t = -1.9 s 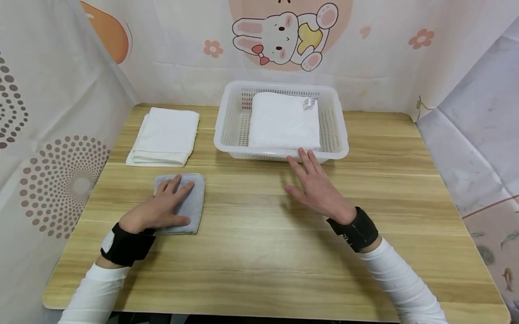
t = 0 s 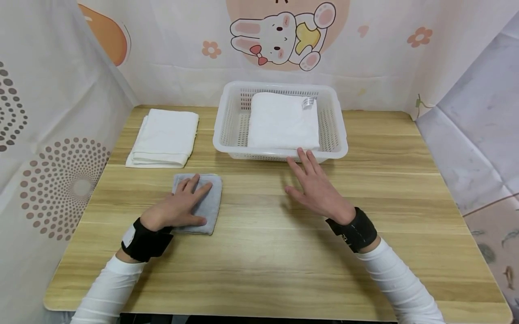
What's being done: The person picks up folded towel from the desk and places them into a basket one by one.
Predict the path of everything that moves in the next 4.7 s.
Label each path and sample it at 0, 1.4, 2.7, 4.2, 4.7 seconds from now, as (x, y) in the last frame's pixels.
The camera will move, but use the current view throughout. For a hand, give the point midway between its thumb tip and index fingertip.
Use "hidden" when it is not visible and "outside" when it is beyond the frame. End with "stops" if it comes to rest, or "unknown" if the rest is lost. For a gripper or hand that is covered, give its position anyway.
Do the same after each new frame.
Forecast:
folded gray towel: (195, 204) (204, 205) (212, 206) (223, 207) (228, 207)
left hand: (211, 203) (219, 205) (228, 207) (238, 208) (244, 208)
right hand: (293, 174) (295, 178) (297, 185) (298, 190) (299, 191)

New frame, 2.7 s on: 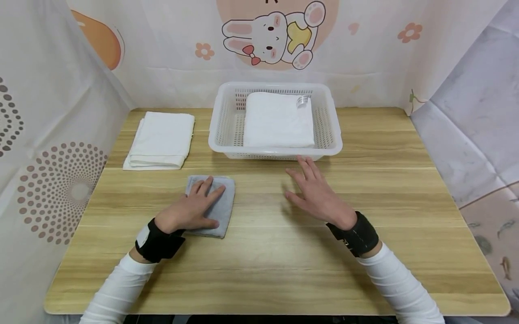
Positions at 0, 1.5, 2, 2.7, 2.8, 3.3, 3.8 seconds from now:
folded gray towel: (208, 206) (219, 206) (224, 206) (230, 206) stops
left hand: (224, 206) (235, 207) (240, 207) (247, 207) (248, 207) (250, 207) (253, 208)
right hand: (292, 182) (293, 188) (294, 189) (294, 192) (294, 193) (289, 198) (287, 201)

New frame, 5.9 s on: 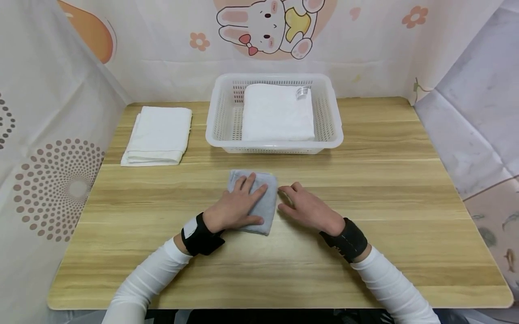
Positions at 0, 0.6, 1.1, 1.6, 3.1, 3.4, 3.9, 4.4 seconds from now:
folded gray towel: (251, 202) (253, 202) (254, 202) (254, 202) (253, 203) (254, 202) (255, 193) (265, 163)
left hand: (270, 204) (268, 198) (259, 189) (251, 185) (253, 186) (255, 188) (257, 184) (264, 157)
right hand: (285, 199) (285, 200) (284, 200) (280, 192) (266, 198) (267, 197) (271, 190) (283, 161)

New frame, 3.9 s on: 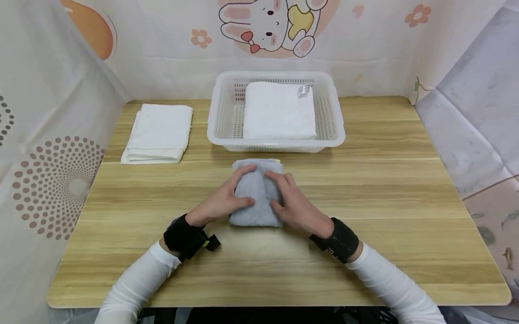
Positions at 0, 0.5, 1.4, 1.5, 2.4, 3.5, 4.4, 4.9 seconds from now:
folded gray towel: (257, 192) (268, 162) (281, 100) (282, 100) (280, 109) stops
left hand: (259, 183) (267, 156) (281, 94) (281, 94) (277, 105) (274, 123) (271, 145) (270, 155)
right hand: (273, 188) (286, 160) (300, 99) (300, 99) (298, 108) (291, 129) (288, 154) (288, 161)

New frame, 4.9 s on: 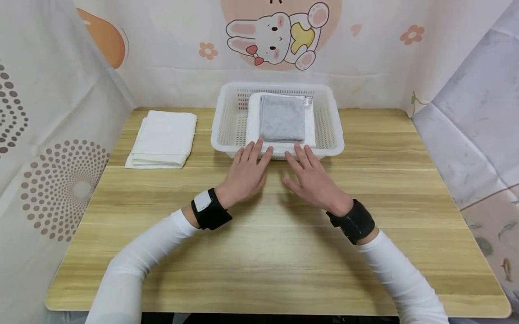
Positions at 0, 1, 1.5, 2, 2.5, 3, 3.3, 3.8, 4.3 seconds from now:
left hand: (272, 161) (251, 167) (228, 157) (200, 145) (183, 140) (173, 138) (172, 138) unknown

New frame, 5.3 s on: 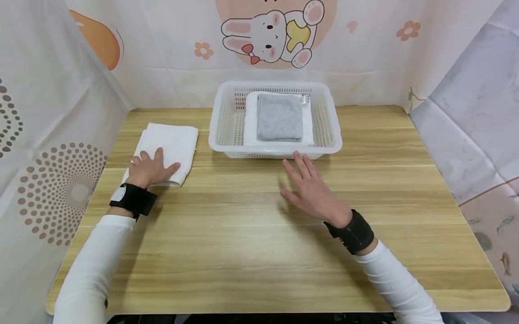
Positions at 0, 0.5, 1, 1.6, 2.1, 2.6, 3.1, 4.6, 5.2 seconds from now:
folded white towel: (163, 155) (167, 161) (170, 166) (174, 172) (175, 174) (178, 178) (182, 183) (192, 189) (193, 190)
left hand: (171, 156) (175, 163) (176, 168) (179, 177) (178, 180) (177, 185) (177, 191) (181, 180) (183, 182)

